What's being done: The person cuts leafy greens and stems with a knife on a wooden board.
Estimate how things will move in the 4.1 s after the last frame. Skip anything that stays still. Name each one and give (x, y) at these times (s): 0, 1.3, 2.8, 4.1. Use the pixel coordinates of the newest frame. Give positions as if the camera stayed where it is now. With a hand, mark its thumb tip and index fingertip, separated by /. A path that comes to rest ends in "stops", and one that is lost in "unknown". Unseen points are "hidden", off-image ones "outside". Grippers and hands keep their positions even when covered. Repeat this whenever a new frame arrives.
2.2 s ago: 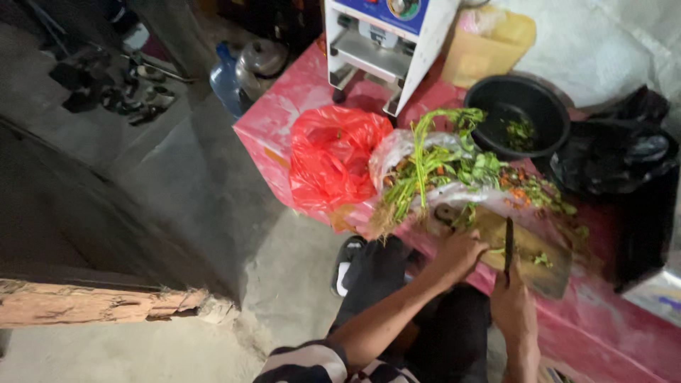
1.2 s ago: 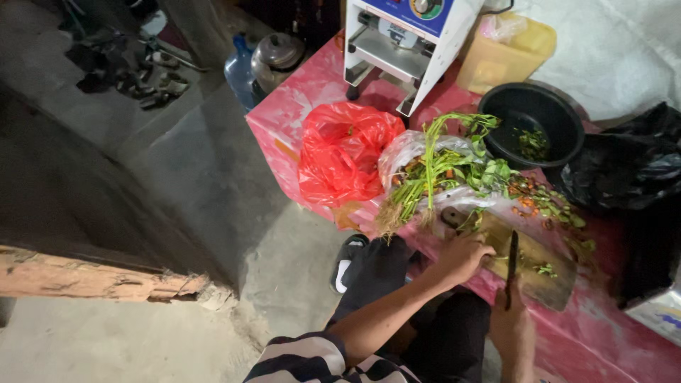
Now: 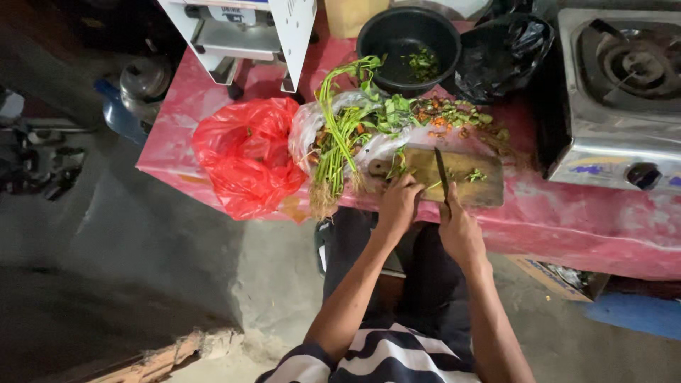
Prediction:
dark-bladed kitchen knife: (444, 180) (441, 177) (449, 183) (475, 193)
right hand: (443, 204)/(455, 181) (442, 209)/(452, 181) (450, 210)/(455, 201) (481, 224)/(485, 197)

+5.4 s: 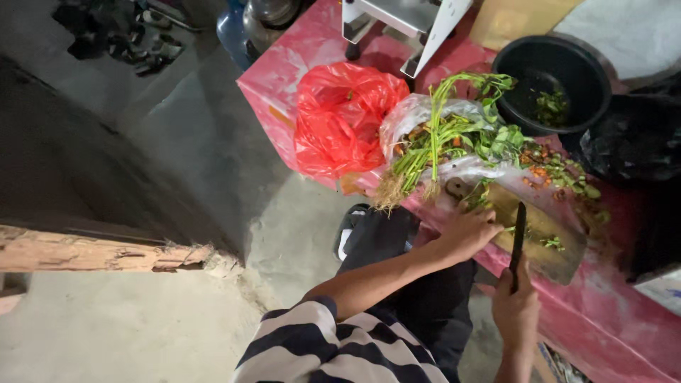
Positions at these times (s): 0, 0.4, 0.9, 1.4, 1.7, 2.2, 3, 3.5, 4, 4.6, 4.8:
dark-bladed kitchen knife: (518, 244) (519, 239) (521, 239) (518, 234) (528, 226) (530, 239) (537, 249) (533, 245) (529, 238) stops
leafy green stem sprig: (502, 228) (502, 229) (506, 231) (501, 231) (494, 198) (510, 229) (513, 242) (509, 239) (508, 236) (504, 240) (500, 236)
right hand: (506, 273)/(517, 254) (509, 266)/(512, 256) (509, 267)/(527, 245) (508, 262)/(526, 241) (514, 251)/(537, 230) (523, 265)/(540, 244) (522, 271)/(545, 250) (516, 266)/(537, 246) (512, 263)/(532, 244) (509, 261)/(535, 242) (515, 263)/(539, 243)

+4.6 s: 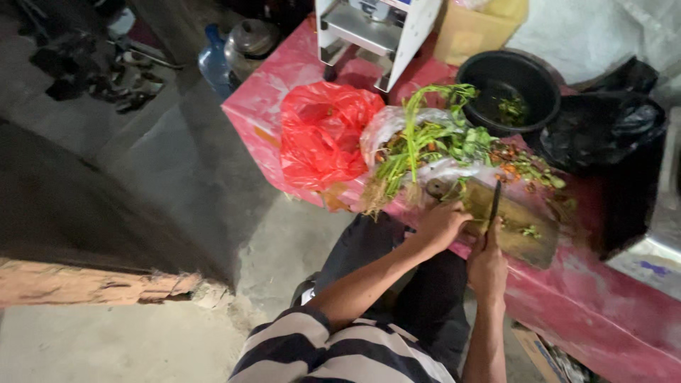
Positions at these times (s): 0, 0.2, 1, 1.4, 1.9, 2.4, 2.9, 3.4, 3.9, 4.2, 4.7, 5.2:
dark-bladed kitchen knife: (493, 212) (491, 212) (490, 205) (491, 215) (484, 222) (484, 229) (489, 216) (487, 214) (491, 218) (490, 213) (487, 214) (482, 218)
right hand: (479, 235)/(499, 215) (484, 237)/(503, 217) (477, 229)/(497, 211) (475, 243)/(493, 225) (474, 246)/(489, 227) (474, 252)/(489, 231) (472, 251)/(496, 225) (473, 242)/(491, 222) (480, 243)/(500, 221) (478, 239)/(498, 219) (477, 240)/(496, 220) (474, 242)/(491, 221)

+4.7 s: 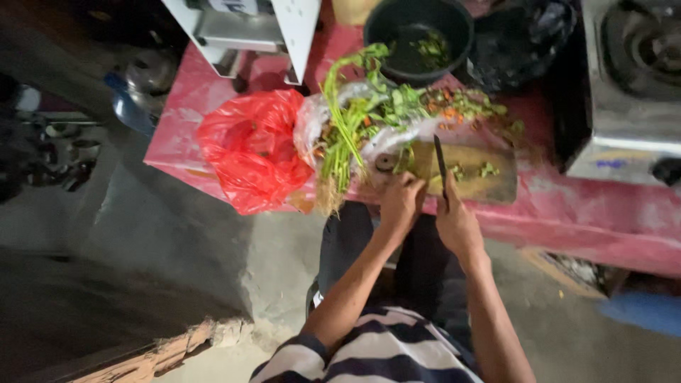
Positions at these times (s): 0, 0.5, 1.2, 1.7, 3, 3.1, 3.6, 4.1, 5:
dark-bladed kitchen knife: (442, 170) (437, 177) (432, 170) (443, 192) (434, 201) (434, 200) (432, 199) (435, 195) (437, 190)
leafy green stem sprig: (429, 181) (426, 184) (423, 186) (408, 171) (423, 181) (420, 182) (422, 186) stops
left hand: (421, 190)/(425, 182) (421, 190)/(422, 187) (415, 194)/(418, 188) (399, 178)/(403, 172) (413, 188)/(419, 182) (412, 190)/(417, 183) (416, 194)/(416, 193) (412, 194)/(418, 186) (414, 195)/(423, 187)
right hand: (440, 200)/(452, 173) (437, 204)/(447, 176) (431, 196)/(441, 174) (443, 218)/(453, 195) (433, 229)/(443, 205) (435, 229)/(443, 206) (430, 227)/(440, 205) (434, 225)/(445, 207) (437, 213)/(444, 194)

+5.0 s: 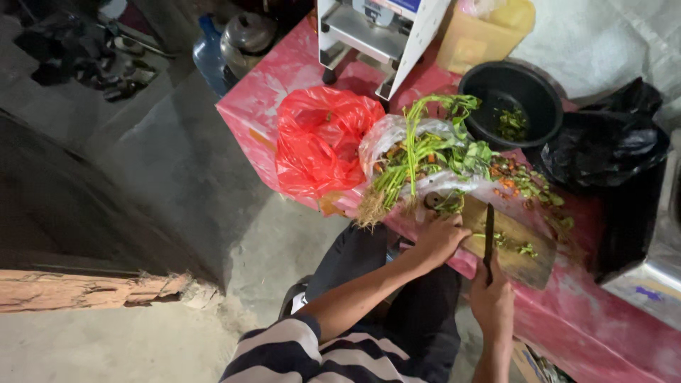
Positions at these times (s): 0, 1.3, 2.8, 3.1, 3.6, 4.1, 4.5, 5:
dark-bladed kitchen knife: (488, 242) (487, 237) (493, 216) (485, 230) (484, 227) (487, 235) (484, 239) (480, 234)
right hand: (481, 263)/(493, 248) (480, 256)/(488, 243) (481, 246)/(500, 225) (468, 258)/(488, 239) (471, 257)/(488, 240) (476, 258)/(491, 239) (473, 262)/(487, 244) (471, 261)/(489, 241)

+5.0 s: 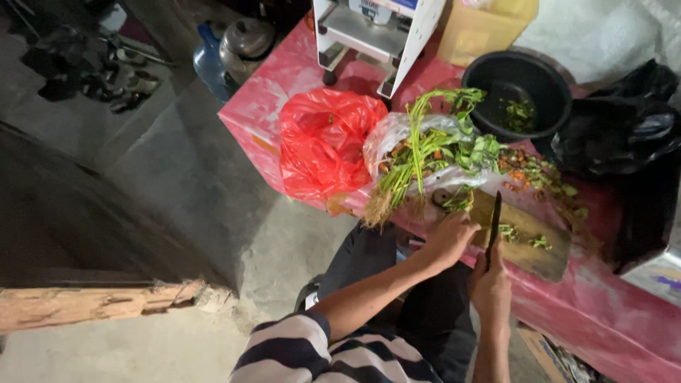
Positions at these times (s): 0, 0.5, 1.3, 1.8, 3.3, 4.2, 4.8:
dark-bladed kitchen knife: (493, 229) (500, 232) (499, 224) (498, 215) (503, 220) stops

